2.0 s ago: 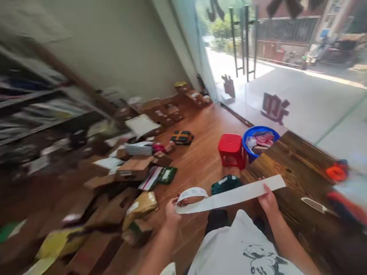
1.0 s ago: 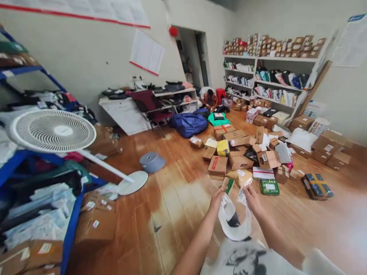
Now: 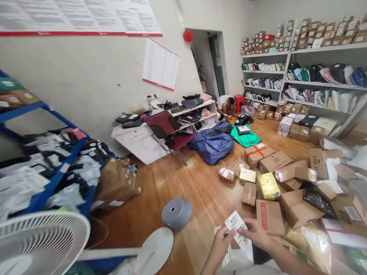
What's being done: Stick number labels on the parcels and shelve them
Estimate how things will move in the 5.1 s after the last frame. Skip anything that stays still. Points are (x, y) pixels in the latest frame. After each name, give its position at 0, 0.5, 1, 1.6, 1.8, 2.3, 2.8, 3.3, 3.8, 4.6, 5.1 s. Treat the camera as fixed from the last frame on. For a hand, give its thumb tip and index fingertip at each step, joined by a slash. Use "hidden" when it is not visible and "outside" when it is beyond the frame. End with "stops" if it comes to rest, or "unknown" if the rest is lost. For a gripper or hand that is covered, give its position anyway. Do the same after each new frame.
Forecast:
strip of white number labels: (239, 234) (228, 151) (231, 130) (236, 97) (238, 96) (254, 96) (266, 91) (265, 93) (257, 86) (258, 81) (256, 80)
left hand: (239, 229)/(239, 232) (230, 147)/(230, 152) (230, 125)/(228, 129) (237, 96)/(236, 99) (238, 94)/(239, 97) unknown
right hand: (238, 232)/(238, 232) (231, 148)/(232, 153) (231, 130)/(232, 136) (237, 94)/(238, 99) (239, 93)/(240, 97) (256, 94)/(256, 97) (266, 91)/(265, 92) (266, 91)/(265, 94) (257, 84)/(257, 87) (258, 80)/(258, 82) (256, 80)/(257, 81)

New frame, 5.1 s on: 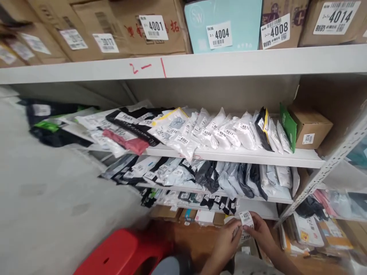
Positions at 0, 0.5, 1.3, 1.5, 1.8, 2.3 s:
strip of white number labels: (245, 228) (238, 219) (240, 222) (235, 225) (229, 218) (222, 222)
black plastic mailer parcel: (205, 175) (205, 175) (208, 173) (210, 172) (212, 172) (214, 173)
left hand: (242, 227)/(246, 234) (234, 212)/(238, 217) (209, 178)/(205, 173) (215, 178)/(211, 171) (213, 175)/(208, 172) (219, 176)/(214, 171)
right hand: (244, 228)/(245, 215) (235, 216)/(238, 208) (248, 208)/(248, 203) (240, 211)/(241, 206) (234, 211)/(235, 207) (223, 214)/(225, 211)

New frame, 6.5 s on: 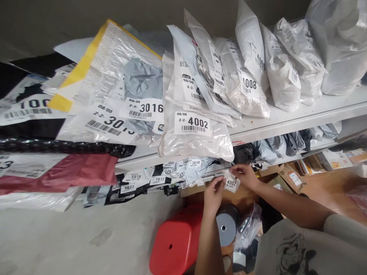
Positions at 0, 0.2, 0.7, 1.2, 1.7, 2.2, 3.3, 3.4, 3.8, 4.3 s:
strip of white number labels: (231, 182) (220, 181) (221, 183) (220, 192) (222, 174) (222, 175) (270, 186) (279, 186) (324, 197) (269, 191)
black plastic mailer parcel: (243, 154) (243, 154) (243, 154) (243, 154) (243, 154) (243, 154) (243, 154) (243, 154) (246, 149) (236, 152)
left hand: (224, 180)/(225, 180) (214, 175)/(214, 178) (228, 168)/(227, 167) (228, 178)/(229, 176) (219, 154)/(219, 147) (220, 152)/(220, 147) (268, 184)/(258, 174) (279, 187)/(273, 183) (250, 149)/(248, 145) (230, 158)/(235, 153)
right hand: (230, 169)/(229, 172) (237, 155)/(237, 160) (233, 161)/(232, 159) (228, 174)/(226, 169) (227, 156)/(230, 159) (223, 152)/(226, 157) (271, 182)/(267, 177) (283, 187)/(280, 184) (331, 194)/(316, 193) (266, 180)/(263, 183)

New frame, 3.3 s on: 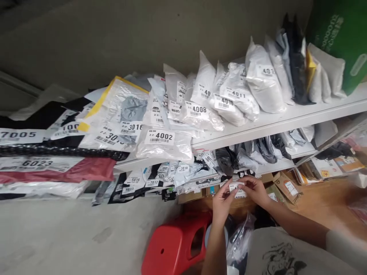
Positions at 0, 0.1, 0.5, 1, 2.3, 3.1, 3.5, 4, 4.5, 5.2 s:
strip of white number labels: (238, 191) (246, 191) (287, 203) (237, 195) (232, 181) (227, 182) (224, 183) (224, 185) (228, 185) (237, 186)
black plastic mailer parcel: (225, 160) (225, 160) (227, 157) (219, 160) (227, 153) (227, 155) (227, 156) (225, 158) (222, 158) (221, 157)
left hand: (236, 189)/(232, 180) (246, 192)/(244, 189) (228, 158)/(227, 153) (211, 166)/(217, 161) (226, 160)/(223, 149) unknown
right hand: (237, 187)/(236, 183) (246, 192)/(246, 189) (290, 200)/(283, 199) (233, 185)/(234, 189) (231, 173)/(231, 165) unknown

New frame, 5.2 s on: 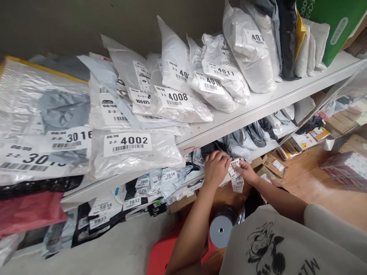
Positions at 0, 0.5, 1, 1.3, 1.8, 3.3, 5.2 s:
strip of white number labels: (236, 176) (223, 173) (224, 178) (226, 175) (230, 168) (225, 173) hidden
black plastic mailer parcel: (212, 151) (210, 155) (210, 156) (209, 156) (211, 160) (204, 160) hidden
left hand: (228, 158)/(230, 162) (215, 156)/(220, 154) (215, 155)/(218, 155) (220, 151)/(223, 148) (219, 157)/(219, 160) (217, 148)/(218, 148) unknown
right hand: (233, 166)/(233, 168) (219, 157)/(219, 161) (222, 160)/(228, 168) (223, 165)/(231, 167) (229, 155)/(231, 161) (222, 153)/(224, 160) (217, 171)/(218, 173)

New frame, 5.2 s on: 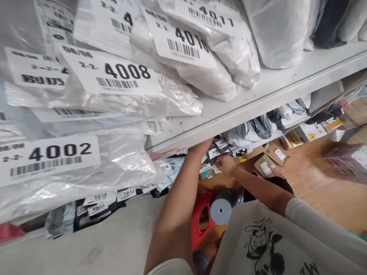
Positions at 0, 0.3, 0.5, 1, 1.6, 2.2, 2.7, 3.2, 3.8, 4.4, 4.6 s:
strip of white number labels: hidden hidden hidden hidden hidden (223, 164) (223, 155) (216, 163) (223, 168) (245, 152) (245, 151)
right hand: (215, 164)/(216, 165) (220, 159)/(219, 161) (220, 160)/(218, 162) (218, 162)/(217, 164) (217, 162)/(216, 164) (225, 152)/(224, 158) (223, 142)/(222, 146) (212, 140)/(215, 147) (218, 144)/(228, 153) (249, 145)/(250, 150) (250, 145)/(251, 149)

